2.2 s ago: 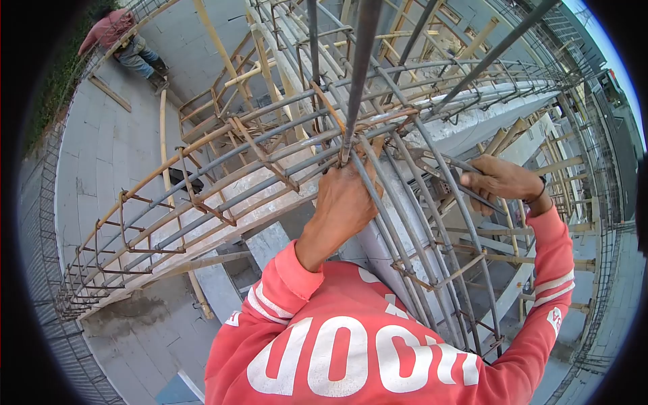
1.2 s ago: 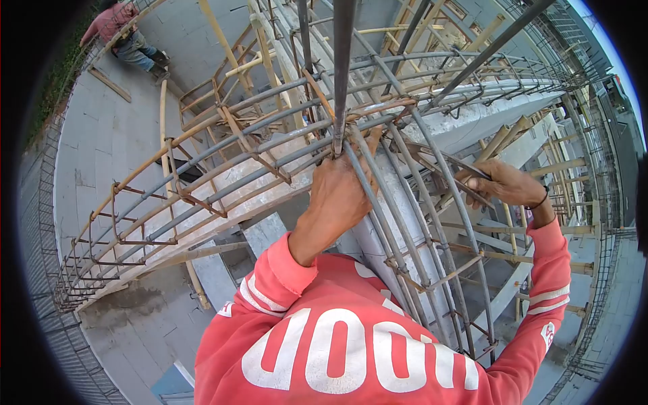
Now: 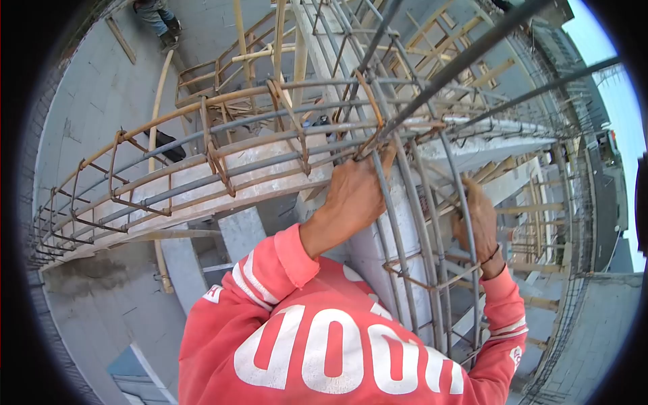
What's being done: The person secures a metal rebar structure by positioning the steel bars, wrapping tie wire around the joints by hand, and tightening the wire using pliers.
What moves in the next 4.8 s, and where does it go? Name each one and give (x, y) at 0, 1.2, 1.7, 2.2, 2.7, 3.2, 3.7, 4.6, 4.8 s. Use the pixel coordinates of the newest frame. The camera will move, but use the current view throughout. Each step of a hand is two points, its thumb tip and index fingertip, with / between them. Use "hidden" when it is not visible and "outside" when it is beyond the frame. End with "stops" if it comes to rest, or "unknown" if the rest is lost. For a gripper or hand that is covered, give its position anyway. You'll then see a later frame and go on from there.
steel tying pliers: (441, 185) (433, 177) (434, 175) (435, 177) (438, 176) (449, 172) (444, 190) (446, 184) (450, 171)
left hand: (382, 183)/(389, 142) (359, 196)/(359, 182) (213, 171)/(199, 153) (239, 156)/(255, 110) (253, 110)/(283, 105) (257, 96)/(299, 88) (259, 96)/(298, 88) (257, 107)/(298, 93) (257, 104)/(298, 93)
right hand: (455, 220)/(459, 193) (463, 203)/(461, 189) (462, 200)/(461, 189) (461, 198)/(461, 191) (465, 205)/(466, 189) (477, 203)/(478, 186) (459, 227)/(453, 204) (479, 195)/(477, 165) (488, 189)/(479, 162)

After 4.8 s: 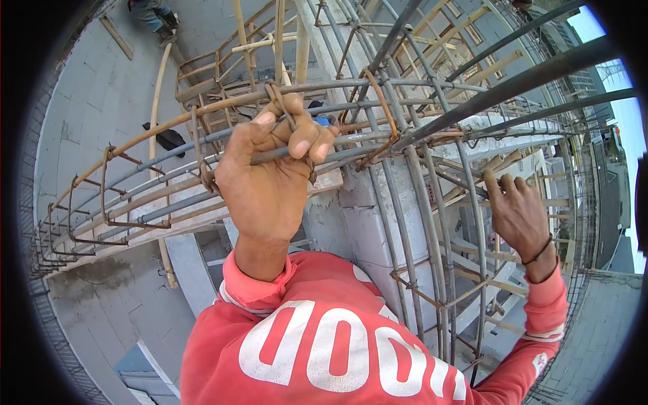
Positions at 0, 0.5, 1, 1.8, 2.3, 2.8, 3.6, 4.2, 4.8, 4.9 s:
steel tying pliers: (462, 176) (454, 181) (452, 187) (451, 182) (457, 182) (458, 185) (536, 219) (516, 300) (440, 360) (443, 362)
right hand: (500, 197)/(492, 168) (471, 206)/(481, 200) (459, 225)/(458, 214) (465, 201)/(474, 201) (470, 215)/(480, 205) (476, 202)/(487, 183) (532, 266)/(539, 258) (516, 327)/(533, 310) (458, 364)/(471, 368) (456, 368)/(470, 370)

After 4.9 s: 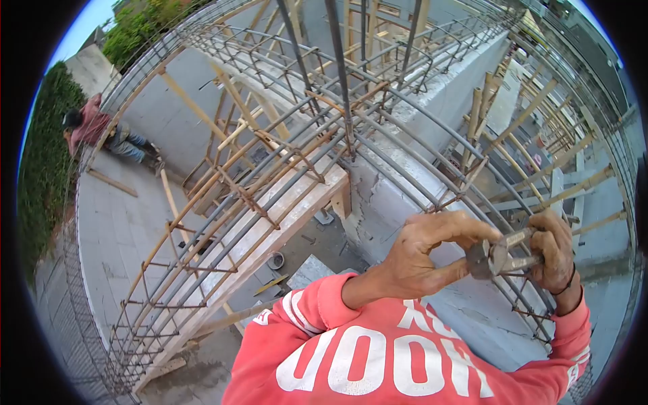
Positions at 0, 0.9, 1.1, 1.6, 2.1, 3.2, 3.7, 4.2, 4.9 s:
steel tying pliers: (508, 253) (483, 264) (472, 280) hidden hidden (537, 340) stops
thin tie wire: hidden hidden hidden hidden hidden hidden hidden (150, 377) (190, 383)
left hand: (477, 271)/(491, 229) (479, 288)/(488, 272) (476, 338)/(479, 310) (447, 334)/(447, 314) (443, 329)/(445, 322) (415, 339)/(414, 329) (332, 339)/(328, 330) (140, 365)/(140, 367) (185, 389)/(189, 386)
right hand: (525, 252)/(537, 243) (533, 264)/(537, 261) (540, 289)/(542, 291) unknown

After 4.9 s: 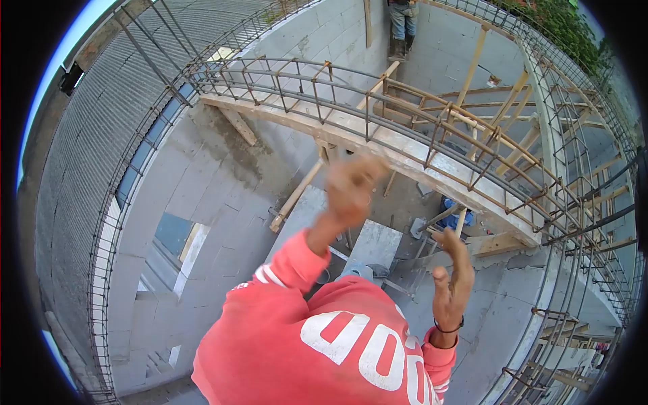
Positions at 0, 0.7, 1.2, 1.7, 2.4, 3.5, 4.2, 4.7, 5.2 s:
thin tie wire: (383, 174) (418, 232) (453, 265) (503, 311) (552, 280) (554, 240) (546, 243) (552, 243) (540, 273)
left hand: (367, 168)/(375, 173) (412, 208)/(425, 203) (456, 244)/(459, 250) (531, 304)/(527, 304) (576, 178)/(579, 175) (555, 210)/(560, 208) (549, 208)/(556, 213) (553, 204)/(559, 209) (568, 187)/(571, 188)
right hand: (432, 261)/(445, 233) (430, 270)/(432, 259) (428, 302)/(428, 295) (485, 325)/(481, 317) (545, 296)/(549, 288) (551, 255)/(552, 252) (547, 244)/(548, 245) (553, 248)/(551, 248) (545, 287)/(542, 283)

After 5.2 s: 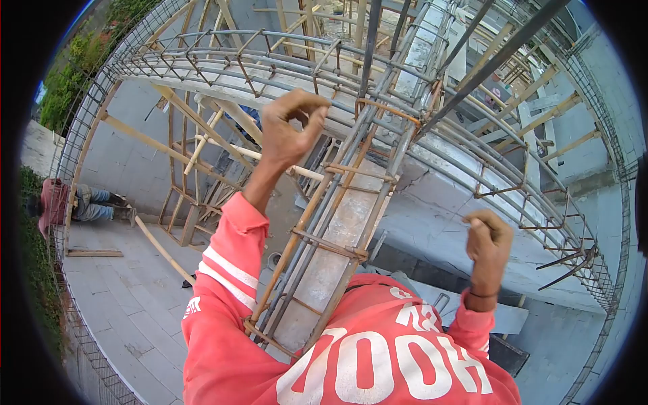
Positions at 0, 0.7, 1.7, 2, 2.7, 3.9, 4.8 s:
thin tie wire: (452, 216) (505, 143) (559, 168) (506, 114) (419, 211) (363, 170) (414, 114)
left hand: (325, 111)/(327, 105) (493, 188)/(483, 152) (524, 218)/(513, 198) (451, 18)/(470, 130) (306, 81)/(317, 134) (256, 46)/(282, 34) (347, 96)/(348, 88)
right hand: (475, 217)/(466, 218) (534, 144)/(508, 125) (606, 169)/(567, 151) (517, 171)/(508, 120) (451, 267)/(401, 273) (422, 256)/(398, 248) (461, 174)/(456, 156)

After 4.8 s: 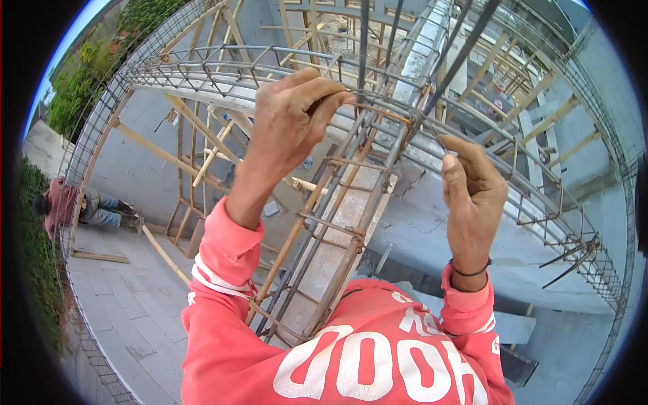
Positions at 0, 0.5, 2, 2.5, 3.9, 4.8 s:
thin tie wire: (400, 109) (373, 105) (399, 187) (387, 187) (393, 156) (390, 160)
left hand: (345, 98)/(346, 91) (345, 89)/(334, 92) (365, 147)/(357, 125) (368, 137)/(355, 129) (349, 146)/(348, 128) (339, 140)/(337, 142)
right hand: (445, 159)/(440, 144) (422, 148)/(411, 132) (404, 206)/(406, 195) (388, 209)/(398, 192) (409, 174)/(407, 154) (403, 170)/(402, 158)

